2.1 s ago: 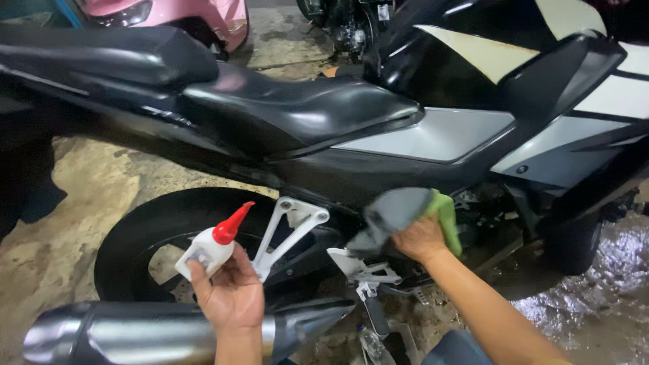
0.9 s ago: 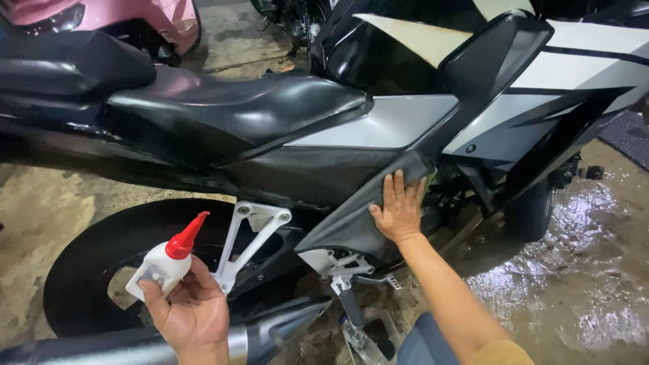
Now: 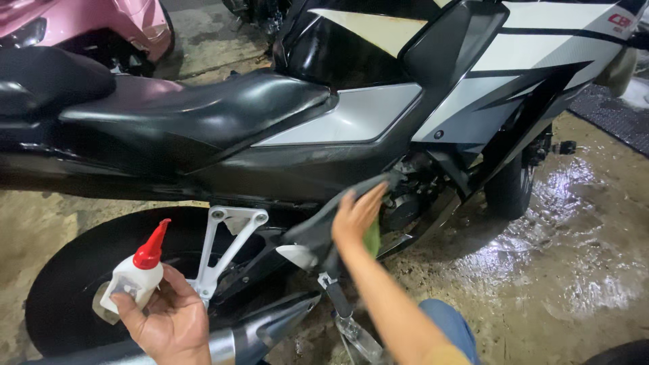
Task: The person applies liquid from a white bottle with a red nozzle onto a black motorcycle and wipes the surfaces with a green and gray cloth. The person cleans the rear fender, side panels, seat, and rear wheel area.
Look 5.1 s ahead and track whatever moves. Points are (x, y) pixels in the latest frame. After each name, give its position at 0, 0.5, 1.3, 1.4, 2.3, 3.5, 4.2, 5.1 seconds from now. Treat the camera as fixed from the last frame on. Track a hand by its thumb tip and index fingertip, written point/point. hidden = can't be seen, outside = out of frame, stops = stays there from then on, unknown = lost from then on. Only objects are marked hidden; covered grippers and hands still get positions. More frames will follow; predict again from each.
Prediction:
white squeeze bottle with red nozzle: (136, 276) (135, 278) (126, 284) (126, 282) (141, 271) (143, 265) (145, 259) (161, 251)
green and gray cloth: (340, 221) (360, 210) (343, 231) (351, 230) (342, 225) (331, 236) (302, 222) (283, 252)
left hand: (110, 296)/(136, 271) (110, 296)/(133, 267) (100, 303)/(124, 273) (101, 302)/(122, 274) (118, 292)/(139, 270) (116, 287)/(137, 260) (120, 280)/(142, 254) (134, 271)/(155, 250)
right hand: (355, 185)/(392, 177) (408, 154)/(400, 156) (358, 195)/(375, 192) (350, 198)/(370, 188) (318, 205)/(358, 192) (305, 255)/(299, 227) (308, 220)/(308, 224) (252, 275)/(221, 262)

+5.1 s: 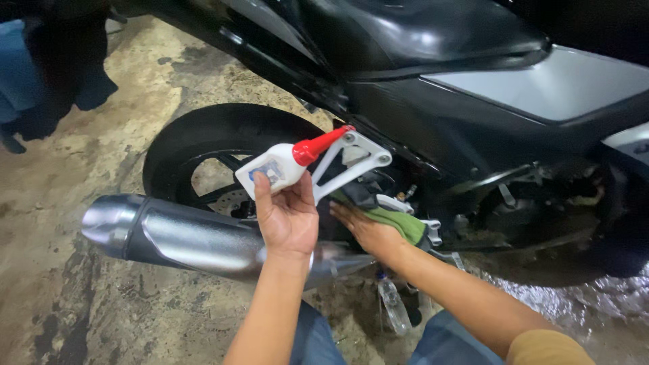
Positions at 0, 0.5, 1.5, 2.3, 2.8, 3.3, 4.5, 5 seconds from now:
white squeeze bottle with red nozzle: (282, 165) (272, 168) (285, 172) (275, 171) (268, 169) (268, 168) (195, 224) (213, 210)
green and gray cloth: (383, 215) (386, 213) (384, 208) (340, 208) (349, 203) (353, 202) (312, 208) (326, 206)
left hand: (256, 175)/(275, 161) (247, 180)/(268, 162) (259, 181)/(281, 166) (249, 180)/(272, 164) (242, 181)/(263, 162) (244, 179)/(264, 161) (168, 242)/(191, 212) (186, 223)/(203, 198)
right hand: (343, 223)/(319, 197) (359, 224)/(334, 200) (351, 220)/(338, 191) (311, 232)/(303, 224) (320, 228)/(299, 214) (335, 232)/(326, 216) (265, 202)/(249, 183) (249, 207)/(229, 176)

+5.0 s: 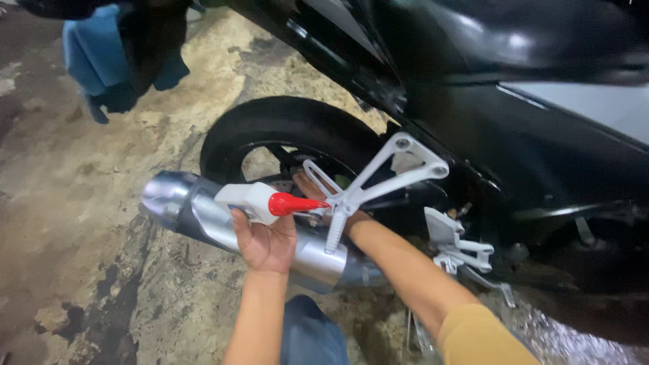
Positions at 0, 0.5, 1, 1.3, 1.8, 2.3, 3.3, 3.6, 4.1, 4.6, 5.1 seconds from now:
white squeeze bottle with red nozzle: (259, 203) (267, 197) (261, 204) (260, 197) (313, 176) (303, 180) (303, 173) (301, 176) (300, 176) (319, 172) (299, 174)
green and gray cloth: (371, 213) (385, 213) (415, 206) (415, 222) (592, 290) (567, 232) (467, 159) (515, 154) (588, 201) outside outside
left hand: (232, 212)/(251, 189) (243, 209)/(253, 186) (239, 218)/(252, 192) (236, 208)/(251, 181) (286, 185)/(308, 164) (278, 185)/(302, 166) (280, 177)/(303, 163) (275, 180)/(297, 163) (276, 183)/(296, 167) (293, 176)/(314, 163) (275, 174)/(297, 166)
right hand: (293, 204)/(278, 171) (376, 237)/(365, 223) (405, 208)/(414, 189) (387, 231)/(394, 212) (568, 269)/(590, 257) (587, 204)/outside (445, 173)/(460, 135) (441, 176)/(486, 119) (518, 205)/(583, 157) (589, 189)/outside outside

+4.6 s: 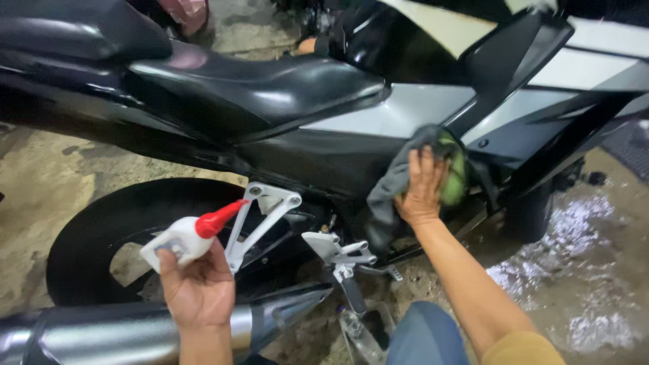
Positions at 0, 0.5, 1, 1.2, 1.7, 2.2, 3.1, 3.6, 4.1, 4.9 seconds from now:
white squeeze bottle with red nozzle: (186, 239) (170, 250) (202, 235) (214, 233) (228, 233) (219, 235) (203, 229) (263, 218) (298, 229) (320, 232)
green and gray cloth: (421, 180) (427, 154) (413, 159) (467, 126) (470, 111) (491, 87) (443, 119) (470, 98) (499, 68) (371, 116)
left hand: (158, 253)/(179, 233) (141, 260)/(166, 243) (175, 241)/(199, 227) (186, 243)/(209, 228) (205, 238)/(224, 227) (193, 238)/(215, 224) (177, 233)/(198, 220) (236, 222)/(255, 205) (277, 232)/(284, 217) (299, 237)/(310, 223)
right hand: (385, 175)/(411, 141) (404, 137)/(451, 111) (403, 134)/(456, 112) (452, 85)/(508, 63) (446, 93)/(503, 70) (471, 65)/(529, 37) (428, 105)/(460, 69) (434, 90)/(464, 43) (465, 53)/(516, 5) (358, 119)/(352, 81)

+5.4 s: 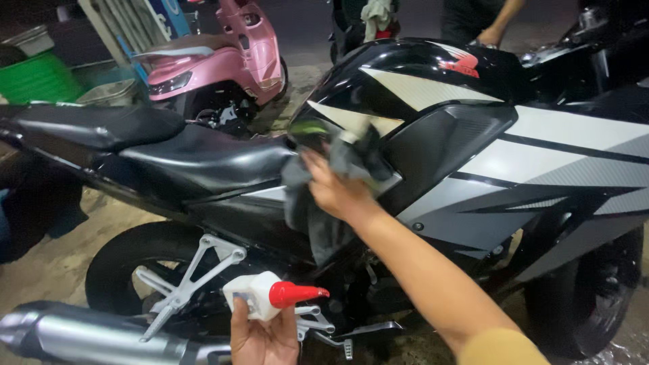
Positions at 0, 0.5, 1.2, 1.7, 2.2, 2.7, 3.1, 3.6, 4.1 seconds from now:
white squeeze bottle with red nozzle: (262, 295) (251, 262) (259, 265) (246, 272) (254, 265) (251, 269) (267, 270) (236, 264) (183, 277)
green and gray cloth: (327, 182) (347, 188) (364, 192) (356, 239) (374, 229) (300, 138) (426, 121) (340, 169) (314, 160)
left hand: (235, 299)/(252, 280) (225, 268)/(249, 254) (232, 270)/(252, 255) (221, 278)/(245, 263) (229, 271)/(249, 257) (226, 274)/(245, 260) (242, 272)/(263, 260) (209, 271)/(233, 256) (155, 290)/(176, 270)
right hand: (316, 183)/(308, 162) (334, 187)/(318, 159) (347, 189)/(330, 157) (336, 226)/(343, 213) (416, 219)/(397, 207) (314, 130)/(313, 95) (430, 116)/(459, 75) (330, 206)/(342, 169) (309, 181)/(307, 151)

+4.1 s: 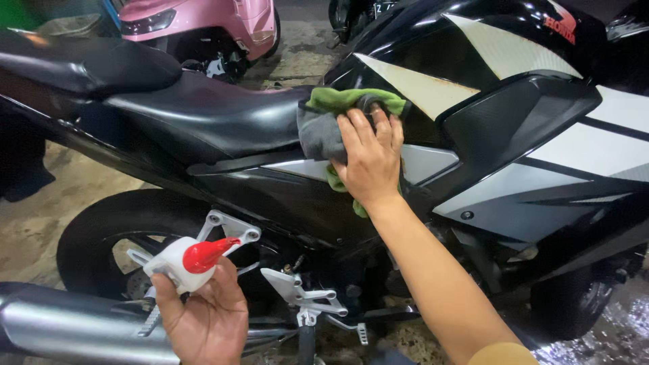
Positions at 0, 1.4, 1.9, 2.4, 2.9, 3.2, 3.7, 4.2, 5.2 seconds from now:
white squeeze bottle with red nozzle: (189, 262) (221, 244) (252, 244) (309, 253) (314, 258) (327, 262) (322, 270) (311, 269) (316, 277)
green and gray cloth: (347, 130) (319, 213) (329, 223) (504, 197) (606, 168) (536, 217) (487, 223) (460, 257) (492, 263)
left hand: (155, 278)/(179, 253) (192, 252)/(222, 232) (224, 252)/(251, 235) (283, 251)/(304, 241) (291, 256)/(309, 245) (305, 258)/(322, 250) (302, 265)/(316, 256) (291, 265)/(313, 260) (294, 274)/(315, 266)
right hand: (336, 154)/(342, 118) (317, 225)/(301, 204) (326, 240)/(321, 220) (490, 194)/(517, 167) (567, 157)/(584, 151) (561, 189)/(574, 182) (463, 224)/(499, 209) (440, 253)/(465, 235) (484, 259)/(525, 253)

